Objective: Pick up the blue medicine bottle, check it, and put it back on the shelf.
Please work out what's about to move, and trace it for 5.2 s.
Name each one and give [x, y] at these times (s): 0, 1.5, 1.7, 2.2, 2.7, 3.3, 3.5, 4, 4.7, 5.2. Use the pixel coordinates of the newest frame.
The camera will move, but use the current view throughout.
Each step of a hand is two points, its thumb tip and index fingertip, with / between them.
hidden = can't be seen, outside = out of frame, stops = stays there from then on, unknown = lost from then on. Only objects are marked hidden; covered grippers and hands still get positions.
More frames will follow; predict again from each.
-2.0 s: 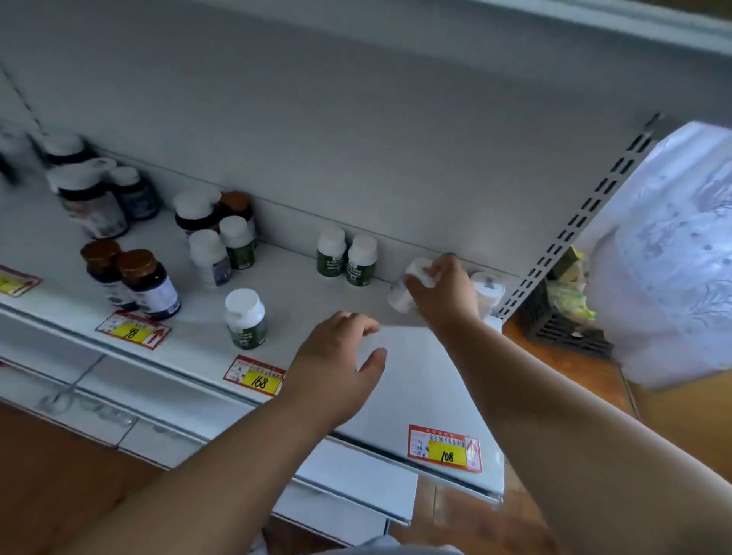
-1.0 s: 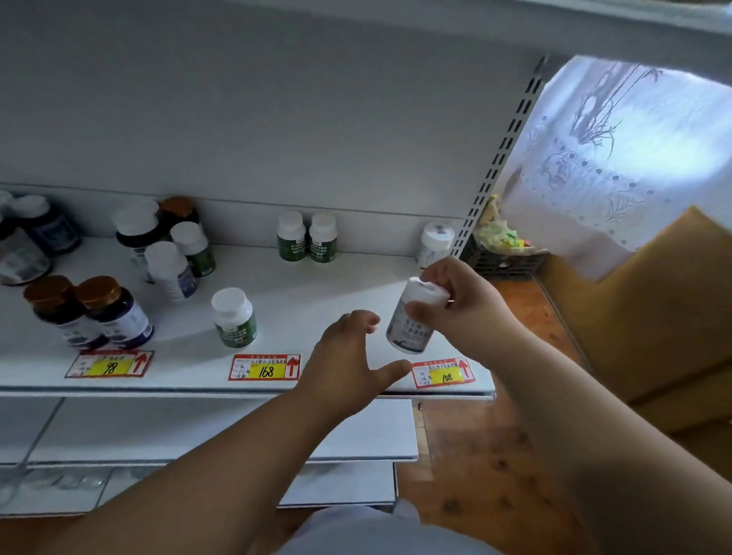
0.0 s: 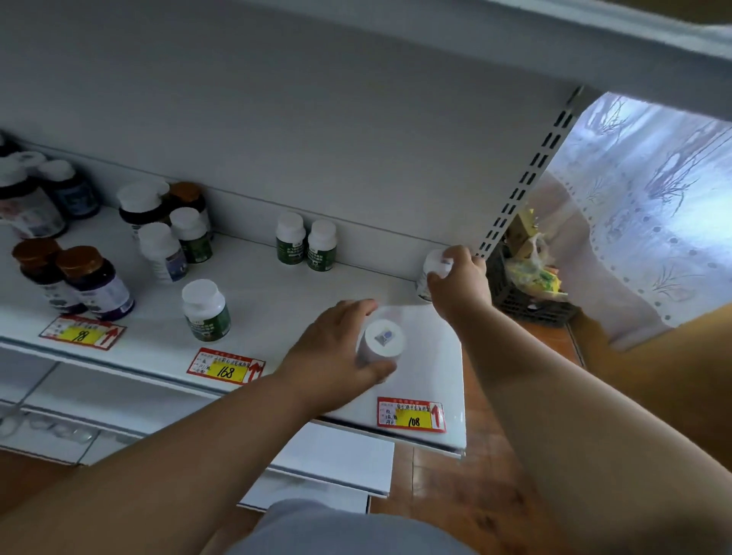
white bottle with barcode cap: [380, 346] [385, 355] [367, 356] stops
white bottle with barcode cap: [433, 275] [412, 365] stops
white bottle with green label: [321, 246] [321, 246] [321, 246] [310, 249] [254, 310] [231, 313] stops
white bottle with green label: [291, 239] [291, 239] [291, 239] [291, 239] [291, 239] [291, 239] [286, 240] [291, 269] [276, 330] [275, 327]
left hand: [397, 362]/[380, 299] [391, 369]/[394, 303] [352, 351]/[339, 288] [233, 293]/[232, 248] [219, 329]/[237, 289] [222, 334]/[242, 274] [226, 327]/[244, 261] [239, 330]/[256, 273] [246, 328]/[255, 275] [105, 306]/[106, 270]
right hand: [435, 273]/[444, 256] [392, 340]/[416, 296] [375, 275]/[374, 260] [310, 241]/[320, 227] [250, 301]/[259, 270] [233, 262]/[252, 240] [271, 229]/[281, 205] [277, 256]/[291, 238] [252, 312]/[276, 284] [133, 262]/[141, 242]

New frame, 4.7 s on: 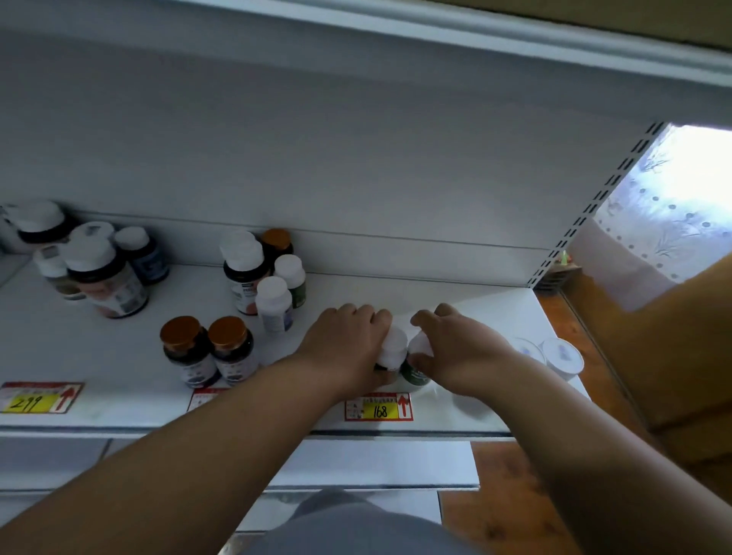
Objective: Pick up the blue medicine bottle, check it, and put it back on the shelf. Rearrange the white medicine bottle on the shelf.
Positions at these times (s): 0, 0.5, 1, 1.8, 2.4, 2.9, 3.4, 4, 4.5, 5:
white bottle with blue label: [274, 306] [274, 306] [271, 307] [78, 416] hidden outside outside outside outside outside
left hand: [401, 365]/[387, 312] [293, 376]/[271, 339] [209, 352]/[211, 340] [25, 499]/[65, 429] unknown
right hand: [408, 350]/[411, 317] [298, 325]/[291, 303] [268, 320]/[259, 275] [14, 381]/[13, 374] unknown

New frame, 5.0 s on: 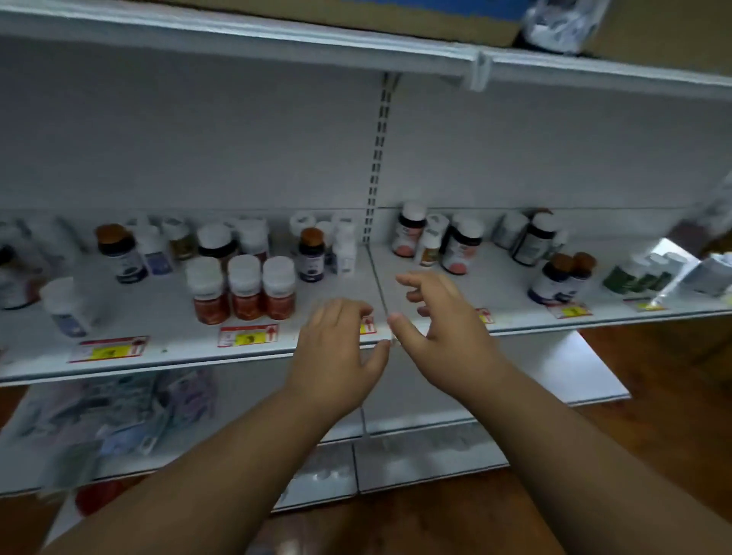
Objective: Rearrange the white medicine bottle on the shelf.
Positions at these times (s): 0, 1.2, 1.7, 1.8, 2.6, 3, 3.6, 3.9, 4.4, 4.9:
dark bottle with white cap and pink label: [534, 239] [536, 243] [534, 243] [534, 242] [450, 263] [426, 281] [434, 273] [442, 273] [440, 285] [440, 282]
dark bottle with white cap and pink label: [461, 247] [461, 247] [461, 247] [461, 247] [461, 247] [461, 247] [461, 249] [458, 250] [455, 281] [463, 275]
left hand: [375, 341]/[359, 314] [553, 243]/[536, 229] [548, 241]/[531, 229] [548, 239]/[532, 226] [474, 282]/[448, 262] [436, 302]/[414, 286] [454, 288]/[417, 242] [456, 288]/[451, 237] [447, 290]/[448, 244] [473, 279]/[455, 242]
right hand: [378, 313]/[383, 274] [551, 233]/[533, 217] [544, 236]/[529, 211] [544, 235]/[530, 211] [462, 249]/[453, 229] [428, 276]/[420, 242] [468, 234]/[470, 216] [465, 243]/[467, 222] [463, 275]/[460, 242] [477, 263]/[478, 233]

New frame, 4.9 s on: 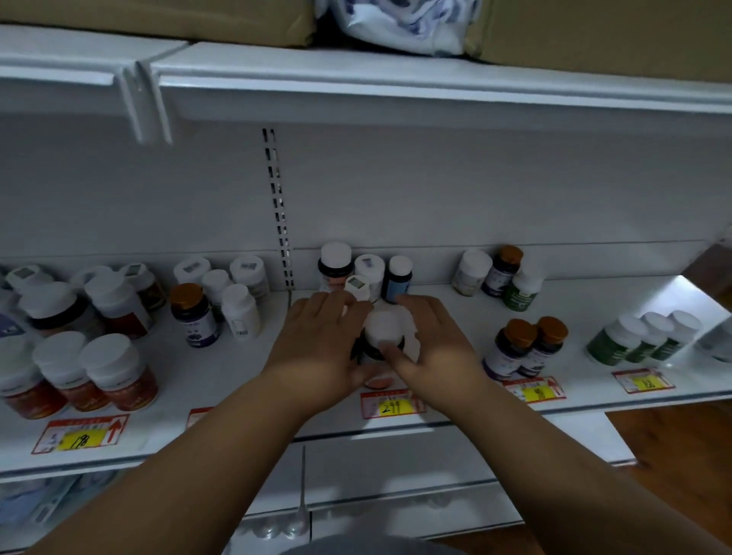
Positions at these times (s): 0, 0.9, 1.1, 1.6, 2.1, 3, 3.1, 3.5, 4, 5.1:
white bottle with green label: [523, 287] [543, 289] [599, 271] [694, 278] [683, 299] [688, 303] stops
brown bottle with orange cap: [502, 271] [502, 271] [502, 271] [502, 271] [502, 271] [502, 276] [504, 275] [571, 332] [560, 341] [563, 346]
white bottle with white and gold label: [471, 272] [471, 272] [471, 272] [471, 272] [471, 272] [471, 272] [471, 272] [471, 272] [471, 272] [549, 273]
left hand: [376, 367]/[363, 308] [576, 316]/[532, 295] [604, 303]/[574, 276] [663, 350]/[645, 326] [653, 348]/[638, 330] [572, 345]/[546, 310] [566, 346]/[544, 313] [564, 345]/[543, 317] [558, 344]/[535, 312] [590, 277]/[553, 260]
right hand: [382, 344]/[391, 299] [531, 280]/[531, 265] [582, 265]/[575, 245] [650, 277]/[638, 255] [612, 306]/[589, 294] [511, 266]/[512, 250] [514, 265]/[514, 248] [583, 317]/[576, 302] [562, 326]/[550, 299] [598, 244]/[589, 239]

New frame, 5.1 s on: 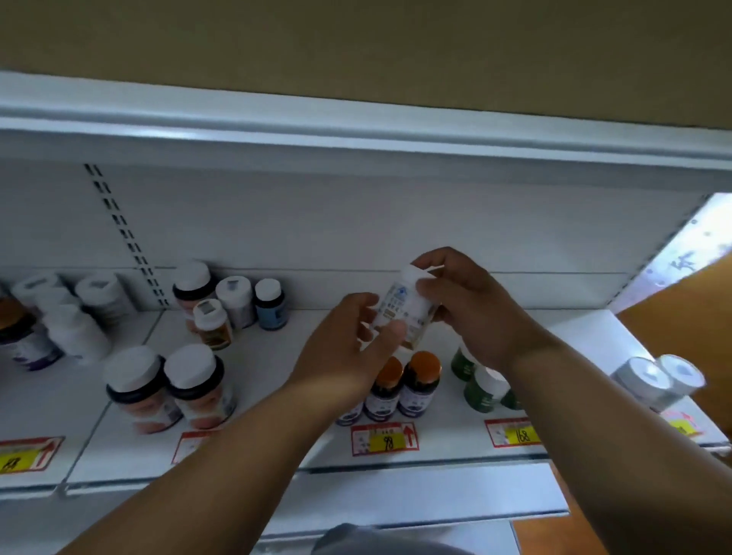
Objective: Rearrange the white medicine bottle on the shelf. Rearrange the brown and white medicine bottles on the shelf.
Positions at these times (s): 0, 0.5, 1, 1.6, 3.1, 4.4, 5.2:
white bottle with white and gold label: [406, 307] [358, 367] outside outside outside outside outside
left hand: [397, 318]/[381, 295] [392, 410]/[353, 372] outside unknown
right hand: [417, 280]/[410, 274] [371, 335]/[364, 331] outside outside outside outside outside

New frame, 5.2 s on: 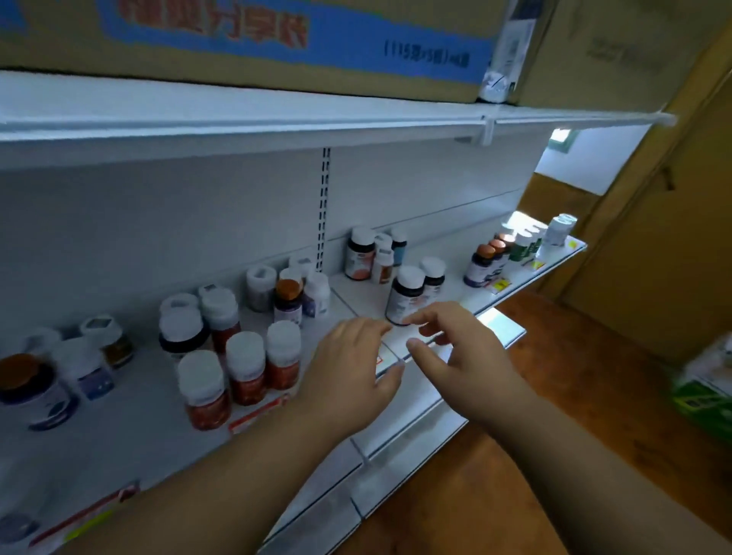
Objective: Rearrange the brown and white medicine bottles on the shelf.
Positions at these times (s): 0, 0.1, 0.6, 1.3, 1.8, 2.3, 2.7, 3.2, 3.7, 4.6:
small gold-label bottle with barcode cap: [383, 266] [383, 266] [391, 259] [377, 244] [345, 329] [330, 338] stops
white bottle with blue label: [317, 294] [317, 294] [317, 294] [317, 294] [317, 294] [317, 294] [316, 293] [317, 300] [333, 313] [98, 441]
left hand: [397, 363]/[386, 325] [414, 336]/[405, 303] [411, 276]/[398, 253] [382, 309]/[348, 304] [370, 363]/[325, 337] [359, 364]/[318, 347] [359, 354]/[313, 329] [371, 349]/[336, 317] [374, 351]/[323, 333] [52, 507]/outside
right hand: [405, 342]/[406, 321] [422, 315]/[422, 305] [400, 243]/[395, 237] [378, 236]/[386, 226] [340, 325]/[332, 302] [329, 343]/[314, 317] [323, 280]/[316, 268] [319, 292]/[310, 275] [338, 276]/[343, 280] [44, 445]/[70, 415]

